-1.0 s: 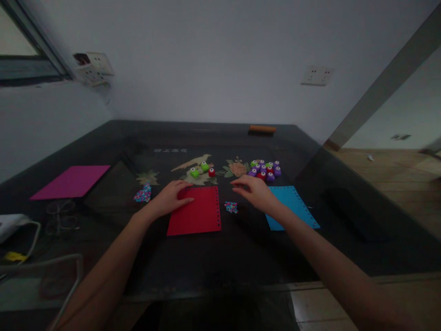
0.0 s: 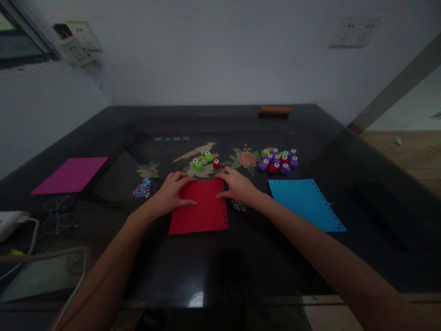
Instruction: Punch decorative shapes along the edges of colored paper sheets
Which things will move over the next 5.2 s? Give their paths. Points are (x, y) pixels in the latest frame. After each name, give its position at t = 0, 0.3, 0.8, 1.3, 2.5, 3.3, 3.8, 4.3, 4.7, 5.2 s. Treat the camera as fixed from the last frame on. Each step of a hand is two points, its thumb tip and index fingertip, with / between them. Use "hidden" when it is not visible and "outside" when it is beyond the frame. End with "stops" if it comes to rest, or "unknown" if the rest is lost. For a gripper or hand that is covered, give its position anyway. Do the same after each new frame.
red paper sheet: (200, 206) (200, 205) (199, 204) (199, 193) (203, 179) (149, 150) (144, 145) (150, 147) (157, 150) (200, 169)
green craft punch: (197, 164) (197, 164) (197, 164) (197, 164) (197, 164) (197, 164) (197, 164) (202, 161) (206, 159) (255, 189)
left hand: (197, 202)/(197, 182) (195, 194)/(196, 177) (193, 193)/(193, 188) (188, 185)/(187, 181) (200, 200)/(200, 181) (172, 165)/(168, 162) (168, 163)/(166, 159) (172, 164)/(171, 166) (177, 167)/(174, 163) (210, 190)/(207, 189)
right hand: (216, 197)/(214, 179) (217, 197)/(215, 177) (217, 197)/(219, 181) (217, 181)/(227, 181) (228, 161)/(231, 169) (228, 165)/(227, 171) (204, 161)/(204, 163) (192, 167)/(197, 164) (199, 169)/(204, 165) (245, 199)/(248, 185)

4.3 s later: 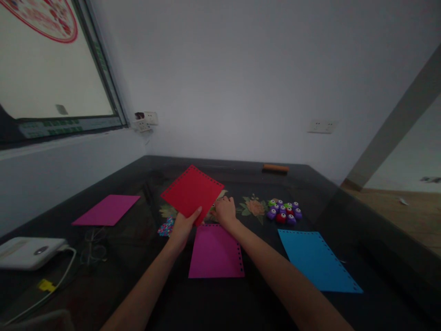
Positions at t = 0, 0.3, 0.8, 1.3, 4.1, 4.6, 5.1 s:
red paper sheet: (193, 193) (196, 195) (224, 213) (224, 218) hidden hidden (227, 231)
green craft punch: (221, 206) (224, 204) (268, 235) (267, 241) (270, 240) stops
left hand: (204, 207)/(201, 208) (207, 209)/(203, 206) (232, 232)/(227, 231) (233, 239)/(223, 228) unknown
right hand: (211, 211)/(215, 208) (218, 213)/(222, 210) (261, 243)/(261, 231) (267, 242)/(263, 237) stops

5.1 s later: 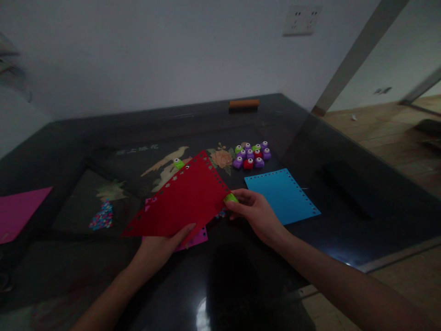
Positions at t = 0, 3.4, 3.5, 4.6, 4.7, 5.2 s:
red paper sheet: (183, 200) hidden (169, 189) stops
green craft punch: (230, 200) (227, 199) (226, 198) (225, 204) (224, 206) (218, 217)
right hand: (225, 203)/(226, 197) (223, 206)/(223, 192) (224, 204)/(221, 192) (225, 196)/(220, 208) (223, 199)/(218, 208) (216, 221)/(210, 213)

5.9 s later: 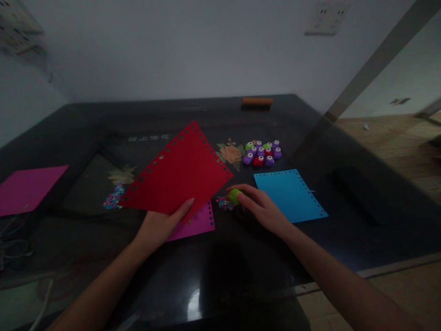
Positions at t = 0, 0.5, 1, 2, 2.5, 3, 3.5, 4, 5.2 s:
red paper sheet: (181, 174) (177, 174) (182, 176) (194, 180) (194, 180) (196, 180) (199, 180) (207, 182) (228, 187)
green craft punch: (234, 196) (246, 186) (252, 180) (287, 159) (284, 157) (282, 158) (281, 159) (285, 159) (285, 159)
right hand: (235, 195)/(227, 192) (241, 195)/(241, 178) (246, 188)/(249, 172) (286, 162)/(286, 155) (287, 160)/(284, 151) (283, 161)/(282, 153) (283, 161)/(283, 153) (265, 165)/(258, 167) (251, 176)/(254, 179)

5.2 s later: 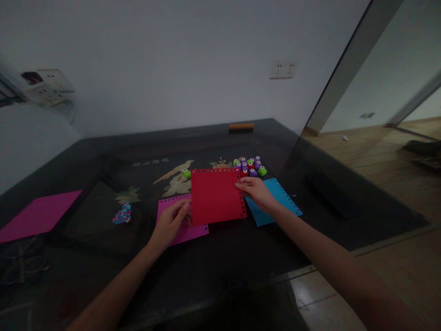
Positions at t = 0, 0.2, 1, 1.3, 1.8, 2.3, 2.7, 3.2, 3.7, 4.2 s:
red paper sheet: (217, 195) (224, 186) (276, 192) (272, 196) (271, 198) (271, 198) (270, 198) (270, 199) stops
left hand: (190, 204)/(196, 207) (192, 206)/(198, 204) (247, 223)/(254, 214) (246, 224)/(255, 215) (248, 227)/(256, 215) stops
right hand: (234, 185)/(238, 187) (241, 178)/(245, 179) (285, 181)/(286, 175) (282, 183)/(283, 177) (280, 185)/(280, 179) (280, 186)/(280, 180) (279, 186)/(280, 180) (280, 186)/(279, 180) (280, 188)/(279, 183) (280, 187)/(278, 184)

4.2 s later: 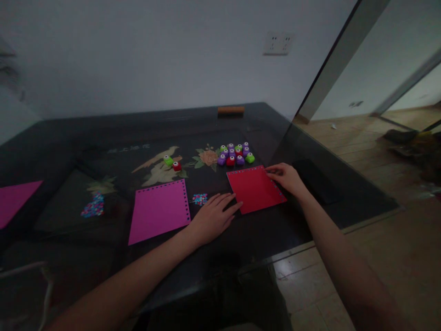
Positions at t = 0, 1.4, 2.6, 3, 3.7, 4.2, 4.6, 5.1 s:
pink paper sheet with punched edges: (161, 211) (161, 211) (159, 207) (154, 204) (150, 181) (180, 196) (188, 185) (212, 152)
left hand: (232, 216)/(242, 204) (156, 206)/(152, 185) (147, 202)/(150, 198) (145, 204)/(140, 212) (140, 193)/(137, 205) (166, 204)/(160, 220) (164, 199)/(166, 216) (154, 189)/(159, 193)
right hand: (267, 174)/(266, 171) (177, 196)/(177, 181) (178, 197)/(179, 181) (176, 194)/(176, 174) (174, 177)/(185, 187) unknown

